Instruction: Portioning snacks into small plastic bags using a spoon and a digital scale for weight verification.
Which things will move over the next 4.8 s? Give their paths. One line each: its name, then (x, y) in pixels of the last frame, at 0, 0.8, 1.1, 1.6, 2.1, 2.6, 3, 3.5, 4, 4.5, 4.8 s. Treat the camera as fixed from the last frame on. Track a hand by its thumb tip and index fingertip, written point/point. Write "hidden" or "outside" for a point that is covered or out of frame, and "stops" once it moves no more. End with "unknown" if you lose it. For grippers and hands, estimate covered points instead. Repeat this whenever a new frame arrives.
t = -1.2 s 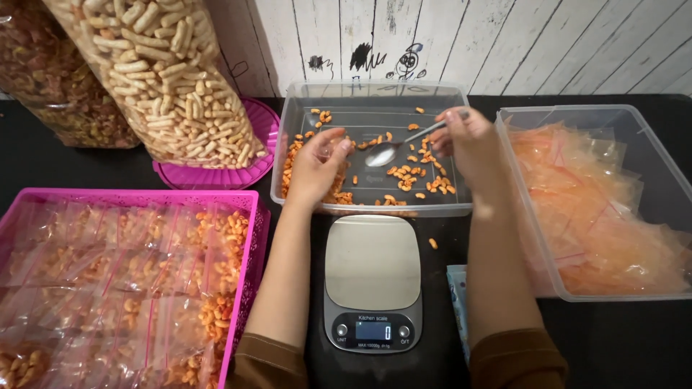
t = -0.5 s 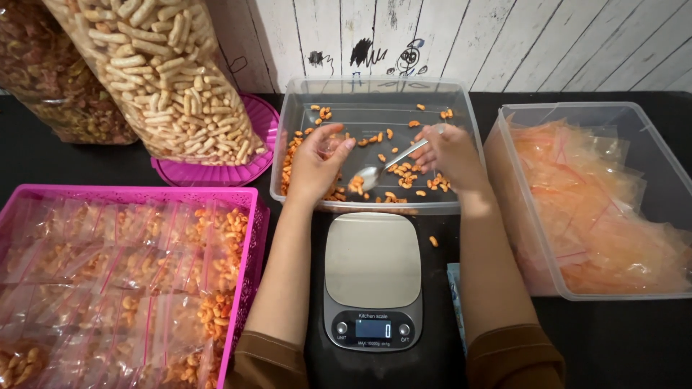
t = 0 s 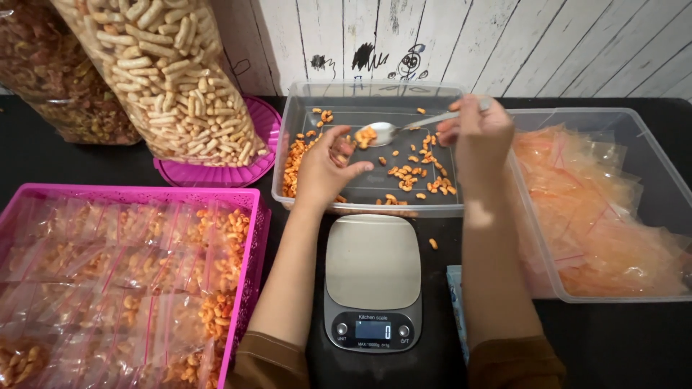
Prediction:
metal spoon: (411, 126) (389, 177) (393, 188) stops
small clear zip bag of orange snacks: (343, 153) (341, 169) (374, 201) (384, 270) (375, 273) (375, 273) (373, 275) outside outside outside outside
left hand: (373, 171)/(349, 131) (345, 136)/(352, 123) (389, 171)/(389, 157) (380, 232)/(374, 222) (340, 231)/(338, 226) (342, 233)/(340, 228) (368, 251)/(368, 239) (241, 339)/(260, 296) outside (42, 372)/(29, 381) (116, 362)/(112, 363)
right hand: (470, 99)/(455, 110) (394, 199)/(386, 195) (386, 217)/(391, 192) (401, 238)/(400, 234) (420, 236)/(417, 226) (442, 231)/(440, 221) (444, 220)/(447, 210) (458, 196)/(455, 185) (463, 189)/(459, 178) (457, 206)/(451, 195) (443, 225)/(448, 215)

